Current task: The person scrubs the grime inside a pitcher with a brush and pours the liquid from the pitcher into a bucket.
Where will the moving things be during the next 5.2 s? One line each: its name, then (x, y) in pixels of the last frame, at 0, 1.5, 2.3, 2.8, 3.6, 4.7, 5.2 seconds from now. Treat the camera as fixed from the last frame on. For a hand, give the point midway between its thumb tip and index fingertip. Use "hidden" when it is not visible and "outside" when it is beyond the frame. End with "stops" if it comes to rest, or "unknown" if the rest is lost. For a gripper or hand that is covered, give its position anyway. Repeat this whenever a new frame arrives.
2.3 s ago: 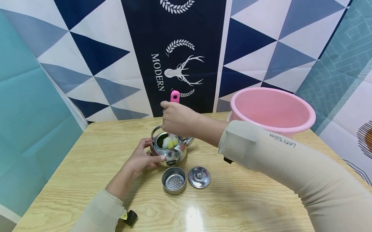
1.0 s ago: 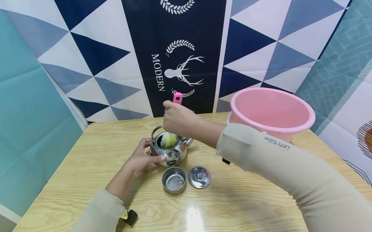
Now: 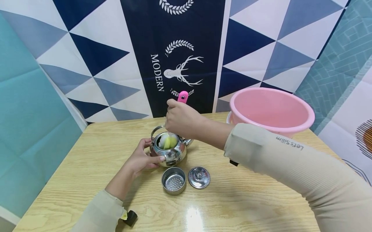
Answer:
sponge brush with pink handle: (173, 127) (176, 116) (185, 121) (194, 125) (200, 134) (201, 139) (202, 138)
right hand: (181, 122) (186, 109) (196, 119) (206, 124) (215, 138) (219, 145) (217, 144)

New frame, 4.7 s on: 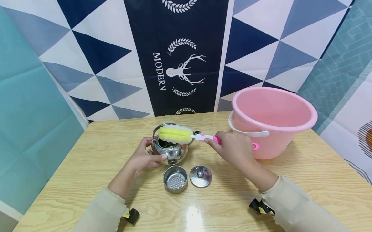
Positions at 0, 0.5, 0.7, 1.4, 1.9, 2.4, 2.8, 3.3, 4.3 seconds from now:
sponge brush with pink handle: (203, 138) (204, 137) (205, 139) (210, 142) (223, 148) (239, 155) (244, 163) (244, 165) (245, 168)
right hand: (221, 145) (219, 143) (219, 145) (224, 150) (239, 157) (260, 163) (263, 168) (262, 171) (263, 173)

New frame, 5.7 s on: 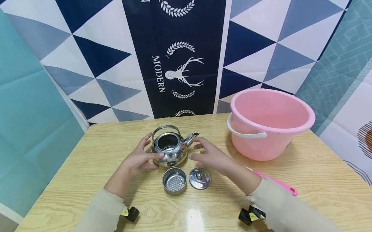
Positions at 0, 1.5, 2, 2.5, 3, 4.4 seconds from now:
stainless steel kettle: (169, 148) (169, 146) (169, 141) (170, 136) (175, 127) (210, 103)
left hand: (163, 144) (167, 145) (167, 141) (167, 135) (172, 124) (207, 98)
right hand: (196, 148) (185, 141) (185, 137) (187, 131) (194, 122) (232, 97)

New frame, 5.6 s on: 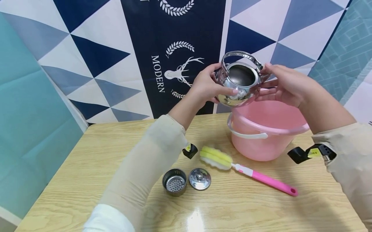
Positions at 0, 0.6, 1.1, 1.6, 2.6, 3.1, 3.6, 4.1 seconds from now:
stainless steel kettle: (239, 82) (241, 81) (243, 81) (248, 81) (252, 81) (254, 82) stops
left hand: (237, 77) (241, 77) (244, 78) (249, 80) (255, 82) (256, 84) stops
right hand: (266, 68) (271, 67) (269, 72) (276, 76) unknown

